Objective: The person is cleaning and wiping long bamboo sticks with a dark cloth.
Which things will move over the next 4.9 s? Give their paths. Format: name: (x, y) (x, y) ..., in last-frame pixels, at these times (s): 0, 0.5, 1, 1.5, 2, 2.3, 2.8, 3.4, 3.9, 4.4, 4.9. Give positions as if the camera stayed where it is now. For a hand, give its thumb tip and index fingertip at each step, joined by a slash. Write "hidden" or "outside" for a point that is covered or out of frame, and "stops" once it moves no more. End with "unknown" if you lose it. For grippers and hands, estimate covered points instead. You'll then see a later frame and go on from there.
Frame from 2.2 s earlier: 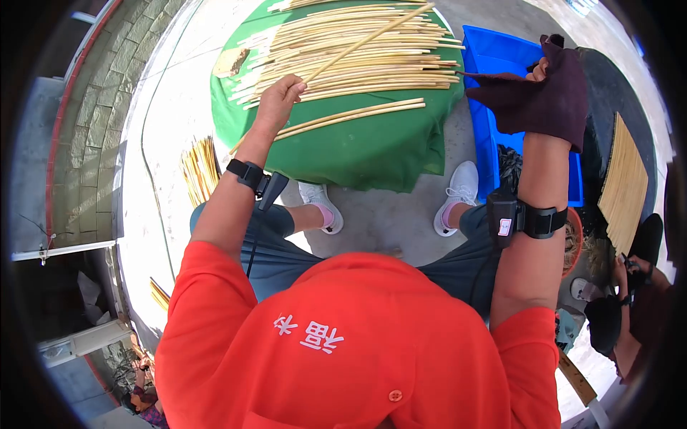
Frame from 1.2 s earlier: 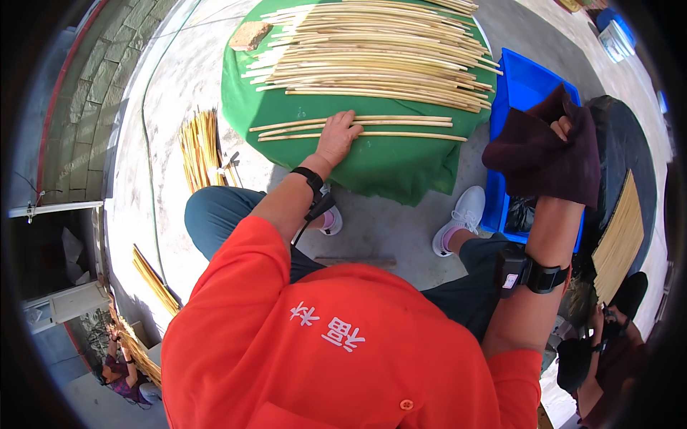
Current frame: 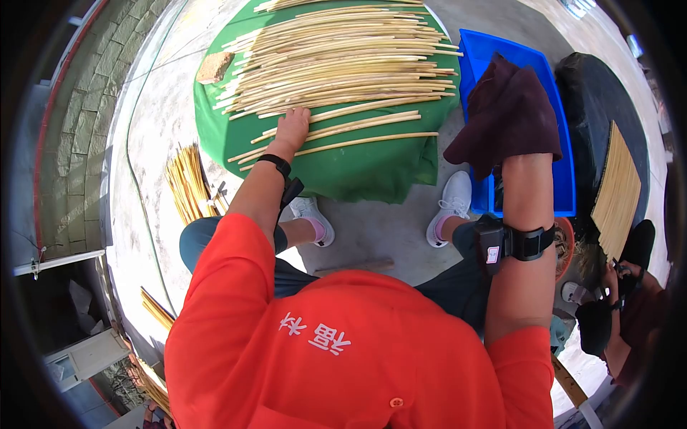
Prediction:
dark purple cloth: (507, 116) (513, 119) (443, 133) (535, 115) (479, 119) (534, 126) (470, 156) (531, 146) (520, 137) (513, 138) (507, 141)
pair of bamboo sticks: (343, 110) (343, 103) (444, 78) (403, 185) (441, 128) (492, 126) (414, 30) (248, 130) (319, 139) (318, 137) (327, 127)
left hand: (302, 119)/(304, 111) (297, 114)/(298, 105) (399, 130)/(390, 130) (355, 237)/(352, 239) (415, 193)/(417, 202) (403, 202)/(396, 201) (407, 171)/(403, 131) (201, 136)/(220, 134) (308, 124)/(324, 130) (315, 130)/(322, 130) (347, 155)/(340, 111)
right hand: (487, 81)/(493, 77) (493, 86)/(500, 77) (408, 117)/(408, 110) (551, 72)/(543, 76) (492, 90)/(485, 89) (557, 70)/(546, 69) (433, 131)/(434, 123) (490, 126)/(495, 104) (518, 75)/(506, 76) (507, 71)/(493, 71) (497, 76)/(490, 77)

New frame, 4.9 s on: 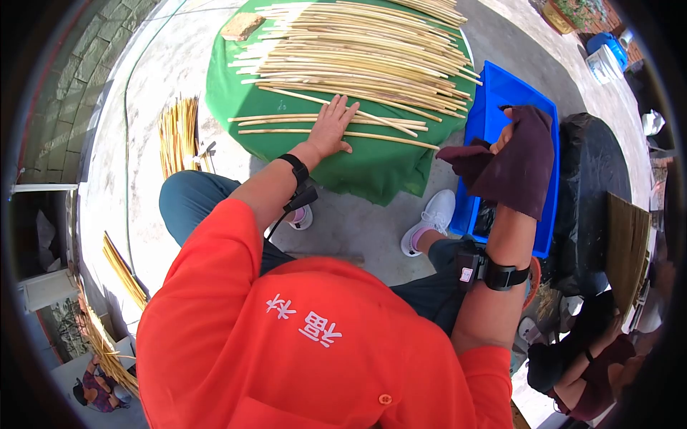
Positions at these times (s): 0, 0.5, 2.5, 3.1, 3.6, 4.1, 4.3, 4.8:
dark purple cloth: (512, 163) (507, 162) (492, 145) (474, 154) (571, 160) (474, 167) (476, 170) (483, 166)
pair of bamboo sticks: hidden hidden (394, 66) (498, 129) (346, 96) (534, 109) (394, 51) (343, 99)
left hand: (350, 144)/(357, 100) (345, 123)/(346, 100) (352, 83)/(345, 83) (431, 175)/(411, 170) (293, 175)/(294, 191) (425, 190)/(426, 169) (415, 172)/(427, 151) (307, 95)/(300, 92)
right hand: (519, 106)/(511, 106) (515, 107)/(504, 104) (469, 105)/(471, 96) (461, 106)/(459, 115) (557, 121)/(555, 129) (476, 121)/(477, 101) (443, 147)/(435, 129) (451, 150)/(444, 149)

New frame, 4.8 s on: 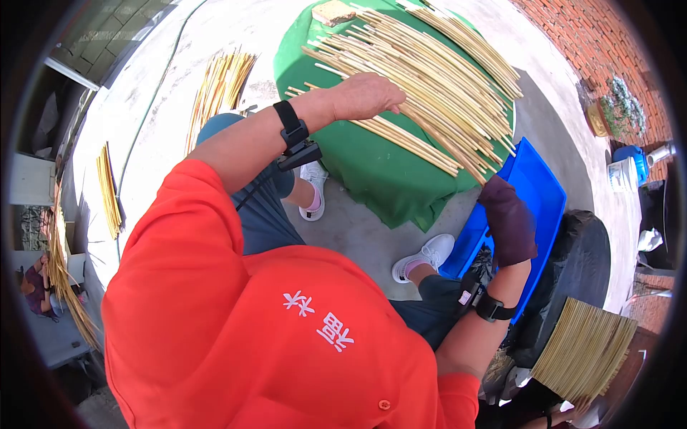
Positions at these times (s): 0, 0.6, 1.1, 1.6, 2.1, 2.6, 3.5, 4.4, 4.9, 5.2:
dark purple cloth: (509, 221) (529, 207) (519, 200) (521, 202) (516, 202) (514, 199) (509, 194) (518, 207) (464, 188) (514, 208)
pair of bamboo sticks: (424, 123) (380, 127) (370, 129) (374, 128) hidden hidden hidden hidden hidden hidden
pair of bamboo sticks: hidden hidden hidden hidden hidden hidden (414, 123) (420, 119) (517, 165) (507, 196)
left hand: (394, 105)/(388, 100) (365, 122)/(363, 116) (357, 124)/(357, 118) (361, 128)/(368, 106) (388, 127)/(389, 103) unknown
right hand: (490, 200)/(484, 197) (525, 169)/(528, 159) (522, 163)/(519, 158) (519, 166)/(517, 156) (511, 167)/(512, 159) (508, 163)/(508, 156) (506, 159)/(503, 150) (548, 180)/(541, 171) (458, 157)/(462, 158) (534, 179)/(531, 180)

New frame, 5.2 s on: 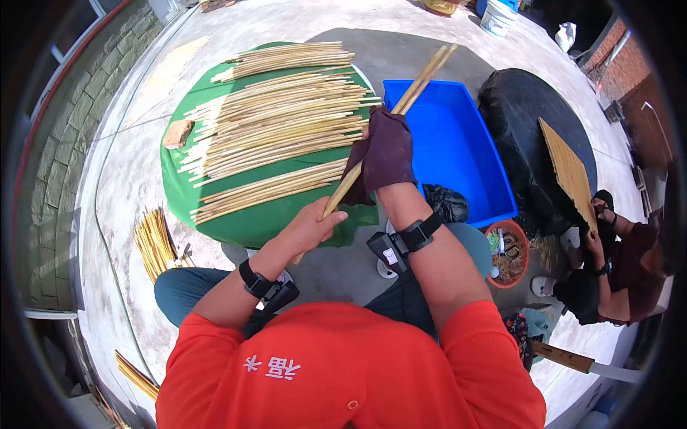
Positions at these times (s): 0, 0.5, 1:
dark purple cloth: (381, 153) (462, 131) (369, 156)
pair of bamboo sticks: (370, 150) (250, 140) (307, 82)
left hand: (345, 211)/(338, 214) (239, 229)/(249, 239) (335, 227)/(335, 211)
right hand: (373, 117)/(371, 120) (438, 127)/(444, 119) (343, 130)/(343, 124)

